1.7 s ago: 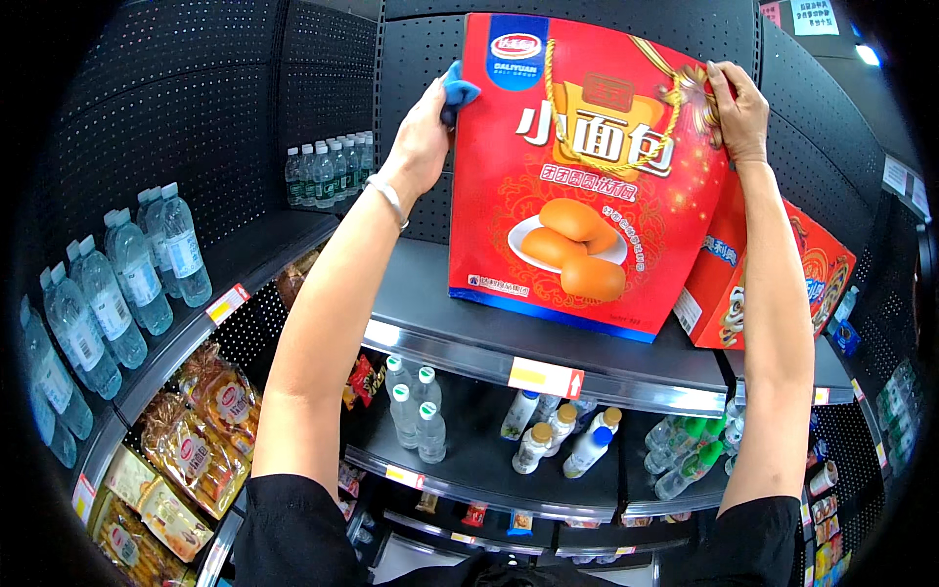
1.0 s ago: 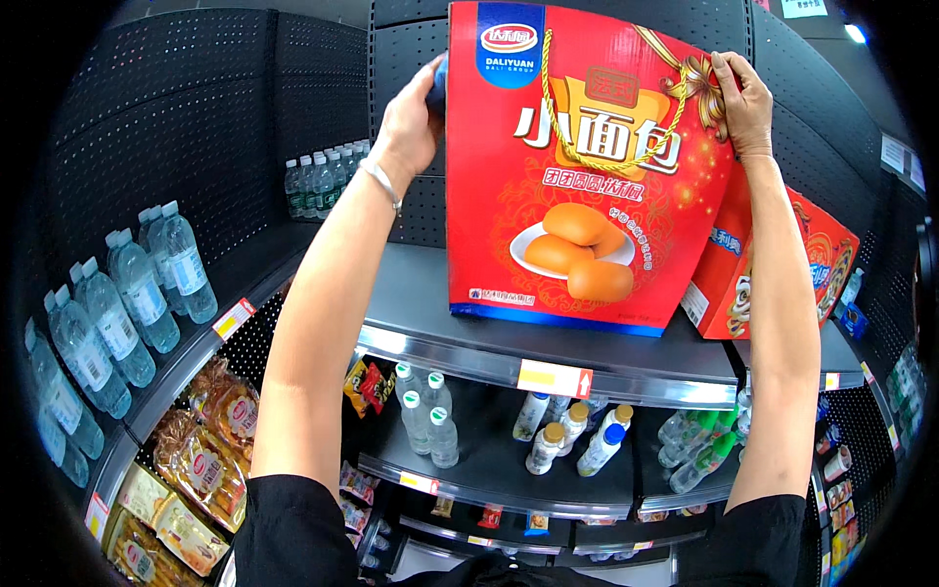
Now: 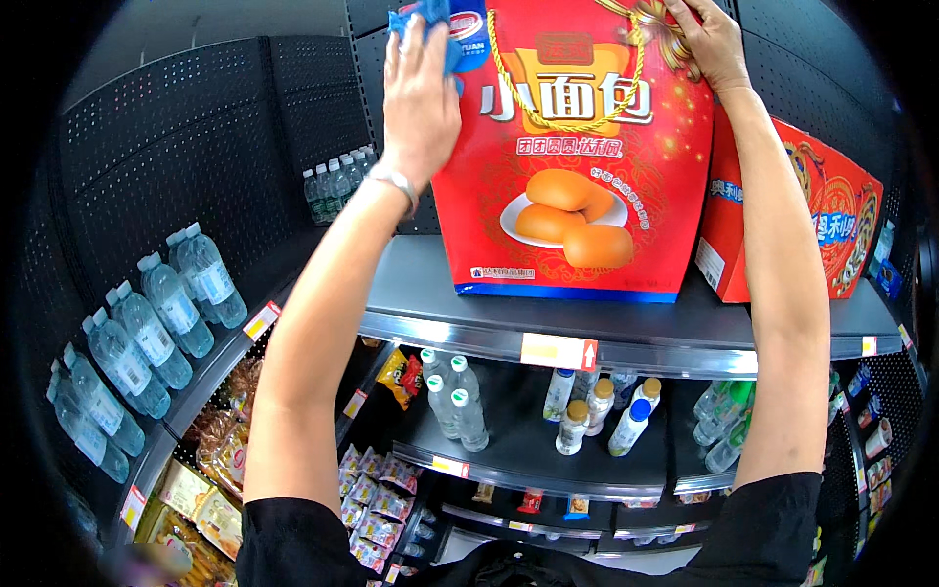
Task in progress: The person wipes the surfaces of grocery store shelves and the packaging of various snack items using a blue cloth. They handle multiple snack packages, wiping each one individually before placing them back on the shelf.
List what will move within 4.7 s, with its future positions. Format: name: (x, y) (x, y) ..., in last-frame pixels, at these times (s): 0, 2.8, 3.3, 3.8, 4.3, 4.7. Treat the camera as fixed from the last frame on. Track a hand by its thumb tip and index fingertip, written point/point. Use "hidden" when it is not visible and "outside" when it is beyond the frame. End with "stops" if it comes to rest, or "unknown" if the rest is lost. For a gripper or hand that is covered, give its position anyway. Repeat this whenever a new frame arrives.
blue cloth: (424, 29) (419, 555) (386, 531) (187, 426) (247, 346) (215, 395)
red Daliyuan mini bread gift box: (568, 154) (582, 181) (582, 181) (582, 181) (582, 181) hidden
left hand: (453, 80)/(452, 36) (418, 563)/(409, 550) (373, 537)/(349, 511) (154, 516)/(136, 494) (162, 530)/(144, 508) (165, 510)/(140, 484)

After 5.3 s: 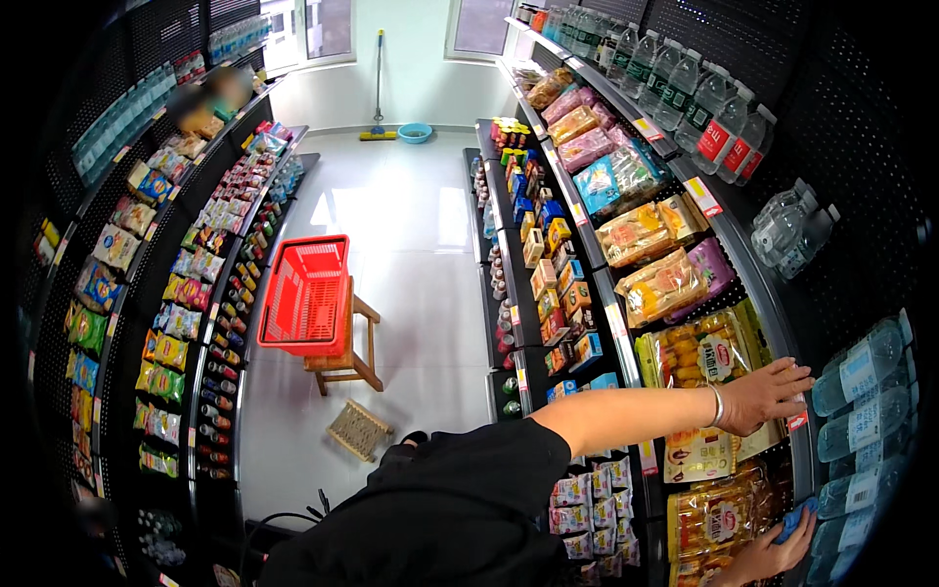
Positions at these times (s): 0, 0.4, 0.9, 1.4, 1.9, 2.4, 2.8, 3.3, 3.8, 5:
blue cloth: (795, 519) (784, 444) (780, 412) (741, 278) (704, 215) (754, 321) (738, 291) (667, 162) (634, 128) (652, 152)
left hand: (759, 422)/(797, 408) (764, 430)/(800, 408) (561, 383)/(581, 381) (487, 373)/(504, 372) (603, 208)/(625, 193) (634, 156)/(650, 127) (633, 154)/(648, 130) (630, 147)/(652, 135) (593, 100)/(605, 85) (590, 98)/(599, 86)
right hand: (797, 510)/(811, 507) (779, 447)/(802, 436) (774, 429)/(794, 404) (731, 294)/(746, 271) (703, 230)/(709, 213) (750, 325)/(759, 317) (731, 301)/(743, 284) (663, 176)/(672, 156) (632, 140)/(637, 120) (644, 156)/(659, 148)

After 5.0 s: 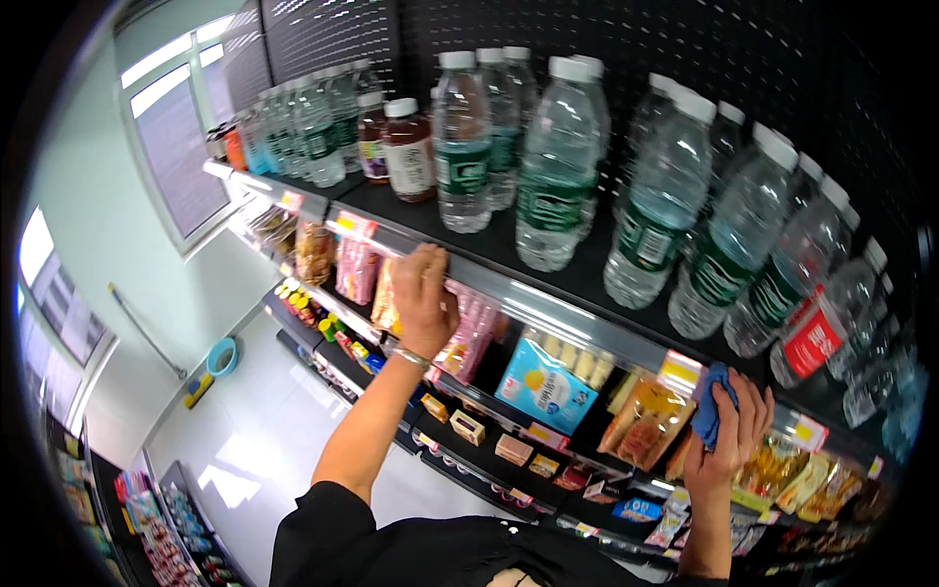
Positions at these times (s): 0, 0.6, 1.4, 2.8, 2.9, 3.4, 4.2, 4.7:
blue cloth: (712, 404) (513, 300) (348, 226) (620, 473) (615, 471) (516, 427) (476, 404) (451, 387)
left hand: (441, 284)/(443, 252) (430, 297)/(440, 258) (308, 223)/(305, 197) (313, 213)/(297, 192) (314, 212)/(297, 192) (316, 214)/(293, 192) (309, 224)/(303, 195) (309, 227)/(311, 200)
right hand: (703, 420)/(719, 386) (510, 328)/(521, 288) (346, 256)/(346, 224) (610, 481)/(628, 473) (604, 479)/(622, 470) (507, 446)/(520, 425) (469, 416)/(481, 399) (444, 393)/(462, 389)

